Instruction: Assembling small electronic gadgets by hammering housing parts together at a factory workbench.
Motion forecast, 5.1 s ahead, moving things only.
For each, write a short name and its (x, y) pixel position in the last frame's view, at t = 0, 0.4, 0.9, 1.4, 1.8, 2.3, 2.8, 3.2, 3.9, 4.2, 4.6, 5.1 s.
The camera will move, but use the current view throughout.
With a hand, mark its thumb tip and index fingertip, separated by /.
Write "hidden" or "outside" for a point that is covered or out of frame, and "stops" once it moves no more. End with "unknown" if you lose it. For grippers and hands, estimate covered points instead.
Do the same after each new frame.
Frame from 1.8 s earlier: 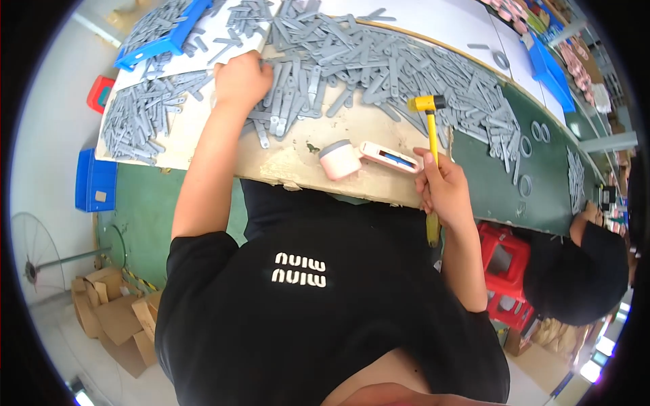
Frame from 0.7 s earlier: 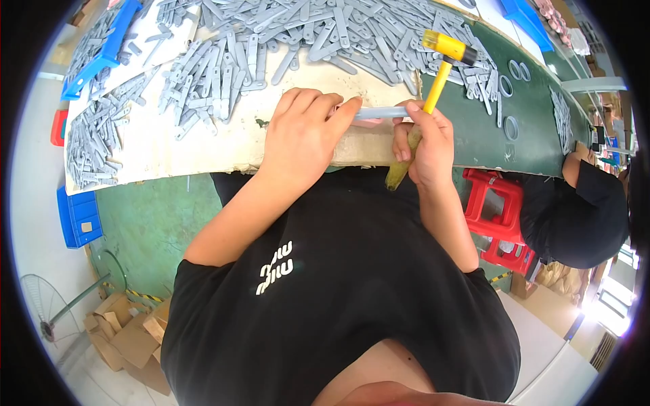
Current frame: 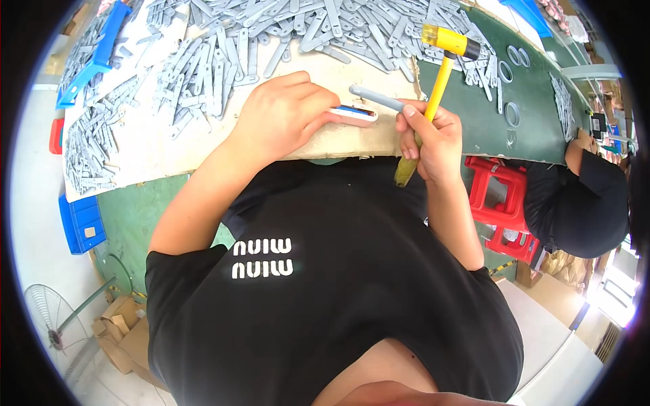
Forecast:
yellow mallet: (439, 86) (406, 79) (377, 72) (373, 74) (367, 72) (384, 73) (436, 124) (399, 125) (415, 124) (419, 112) stops
pink handheld fan housing: (333, 114) (313, 107) (318, 111) (325, 111) (339, 111) (338, 110) (341, 110) (337, 110) (330, 97) (324, 93) stops
grey plastic cover strip: (379, 98) (349, 106) (334, 103) (337, 101) (344, 100) (343, 101) (344, 102) (339, 102) (321, 106) (314, 101) stops
left hand: (328, 118)/(330, 99) (323, 118)/(314, 71) (317, 113)/(309, 100) (317, 113)/(312, 102) (327, 109)/(331, 98) (319, 110)/(325, 108) (321, 110)/(328, 108) (321, 107)/(330, 101) (310, 130)/(324, 113) (302, 116)/(309, 100) stops
right hand: (406, 108)/(395, 103) (377, 109)/(366, 103) (368, 102)/(357, 96) (362, 98)/(356, 94) (359, 100)/(355, 95) (395, 106)/(390, 70) (424, 157)/(424, 118) (413, 164)/(408, 125) (415, 155)/(417, 118) (421, 147)/(420, 107) (398, 143)/(397, 105) (392, 143)/(388, 105)

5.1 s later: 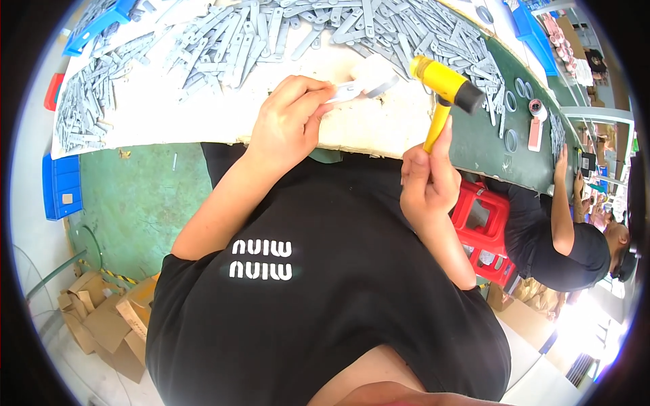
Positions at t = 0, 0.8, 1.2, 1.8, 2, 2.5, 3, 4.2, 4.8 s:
yellow mallet: (439, 122) (377, 134) (527, 108) (541, 141) (553, 157) (422, 92) (436, 95) (396, 86) (407, 88)
pink handheld fan housing: (350, 88) (346, 89) (318, 74) outside outside hidden hidden hidden hidden
grey plastic cover strip: (337, 94) (316, 101) (264, 85) hidden hidden hidden hidden hidden hidden
pink handheld fan housing: (536, 126) (536, 126) (536, 126) (534, 126) (532, 117) (359, 93) (373, 111) (353, 110) (365, 111)
grey plastic cover strip: hidden hidden hidden hidden hidden (184, 42) (380, 109) (363, 105) (371, 105)
left hand: (323, 106)/(330, 92) (327, 109)/(295, 55) (283, 75)/(283, 68) outside outside (190, 37)/(191, 33) (354, 112)/(368, 102) (356, 114)/(352, 97) (344, 105)/(356, 102)
right hand: (405, 147)/(410, 109) (378, 164)/(369, 123) (514, 120)/(522, 117) (532, 143)/(527, 149) (542, 153)/(533, 144) (419, 99)/(400, 113) (409, 106)/(392, 104) (382, 107)/(383, 102) (412, 127)/(414, 97)

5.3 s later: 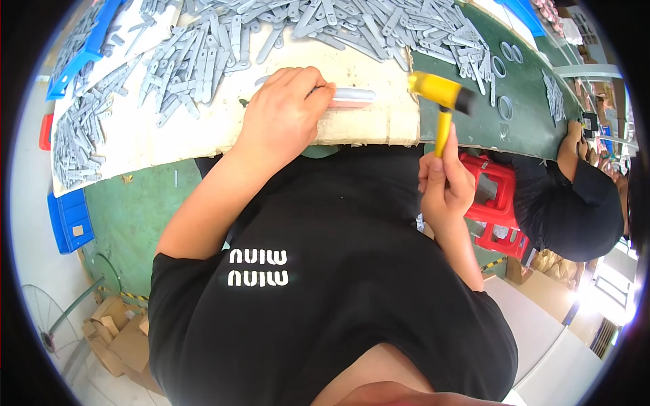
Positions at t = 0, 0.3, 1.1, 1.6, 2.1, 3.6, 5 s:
yellow mallet: (444, 127) (387, 116) (395, 104) (412, 89) (357, 101) (404, 84) (399, 76)
pink handheld fan housing: (337, 103) (334, 102) (320, 78) (323, 79) (308, 87) hidden hidden
grey plastic cover strip: (345, 93) (338, 92) (301, 82) (304, 80) (285, 92) hidden hidden
left hand: (318, 99)/(325, 92) (322, 97)/(325, 90) (293, 95)/(294, 77) (289, 96)/(293, 82) (306, 98)/(275, 57) unknown
right hand: (425, 155)/(430, 122) (409, 149)/(404, 116) (403, 138)/(402, 99) (393, 124)/(394, 86) (370, 134)/(360, 96) (403, 110)/(405, 79) (390, 108)/(400, 70)

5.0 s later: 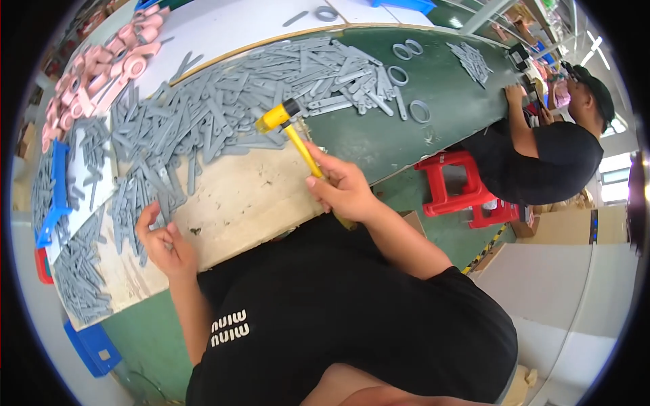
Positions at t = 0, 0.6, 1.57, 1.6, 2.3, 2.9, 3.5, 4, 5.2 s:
yellow mallet: (303, 150) (299, 147) (301, 146) (302, 146) (407, 101) (277, 215) (440, 124) (422, 102) (435, 100)
grey plastic cover strip: (400, 104) (400, 104) (400, 104) (400, 104) (403, 106) (261, 240) (138, 243) stops
grey plastic ring: (419, 112) (419, 112) (419, 112) (419, 112) (419, 112) (419, 112) (418, 111) (407, 91) (399, 82)
left hand: (170, 221)/(168, 240) (166, 226)/(163, 239) (175, 213)/(173, 227) (175, 213)/(173, 227) (176, 215)/(175, 229) (246, 241)/(242, 232) (138, 234)/(131, 224) (141, 235)/(136, 227) (137, 234)/(135, 244)
right hand: (307, 182)/(302, 143) (307, 179)/(298, 142) (308, 176)/(300, 140) (308, 176)/(299, 141) (406, 115)/(413, 120) (297, 236)/(292, 228) (448, 144)/(443, 128) (429, 114)/(425, 104) (427, 117)/(431, 108)

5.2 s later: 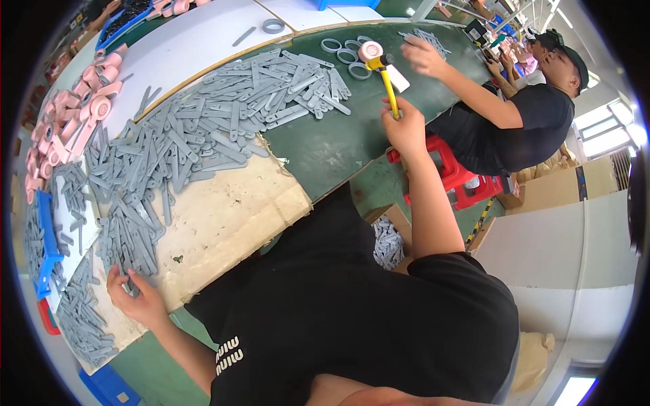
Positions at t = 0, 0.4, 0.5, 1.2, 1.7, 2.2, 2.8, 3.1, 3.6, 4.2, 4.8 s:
yellow mallet: (390, 91) (395, 74) (390, 66) (294, 163) (261, 183) (262, 185) (251, 180) (253, 179) (251, 185) (302, 207) (304, 207)
pink handheld fan housing: (386, 67) (371, 67) (367, 64) (248, 203) (230, 235) (235, 249) (242, 239) (244, 234) (251, 226) stops
grey plastic cover strip: (130, 282) (130, 287) (130, 294) (132, 281) (143, 314) (229, 248) (234, 234) (237, 231) (243, 226) (240, 231) (241, 232)
left hand: (126, 271)/(126, 282) (129, 273)/(124, 272) (129, 278)/(125, 276) (135, 262)/(127, 260) (156, 285)/(136, 289) (225, 251)/(219, 238) (240, 236)/(225, 224) (240, 236)/(231, 235) (246, 231)/(240, 225) (240, 235)/(239, 231) (238, 235)/(240, 223)
right hand: (385, 109)/(388, 100) (385, 85)/(396, 80) (383, 84)/(395, 82) (290, 196)/(290, 173) (271, 205)/(264, 193) (262, 218)/(260, 218) (260, 207)/(261, 205) (259, 208)/(256, 200) (261, 211)/(261, 203) (341, 220)/(315, 198) (330, 223)/(311, 194)

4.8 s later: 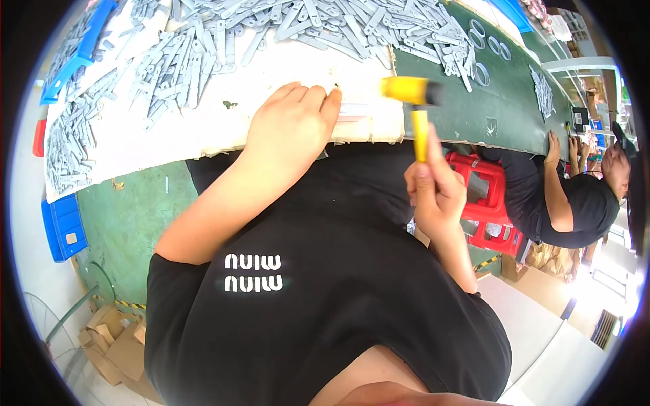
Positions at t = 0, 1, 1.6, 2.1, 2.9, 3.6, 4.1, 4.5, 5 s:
yellow mallet: (419, 130) (408, 110) (392, 90) (311, 107) (396, 94) (410, 95) stops
pink handheld fan housing: (340, 115) (310, 85) (309, 85) (288, 95) (320, 78) (352, 125) (364, 144) (371, 171) (368, 193)
grey plastic cover strip: (343, 109) (296, 93) (297, 91) (267, 104) hidden hidden hidden hidden hidden
grey plastic ring: (481, 75) (481, 75) (481, 75) (481, 75) (481, 75) (460, 117) (394, 144) (399, 169) (396, 196)
left hand: (318, 117)/(331, 106) (284, 103)/(287, 90) (289, 104)/(287, 91) (294, 106)/(252, 59) (322, 99)/(315, 57) (365, 122)/(350, 61) (386, 172)/(375, 105) (387, 202)/(380, 135) (383, 226)/(392, 167)
right hand: (417, 164)/(421, 126) (399, 145)/(399, 104) (377, 136)/(367, 97) (357, 148)/(336, 107) (417, 108)/(411, 87) (473, 102)/(454, 93) (412, 137)/(385, 90) (409, 188)/(391, 103) (402, 210)/(408, 117)

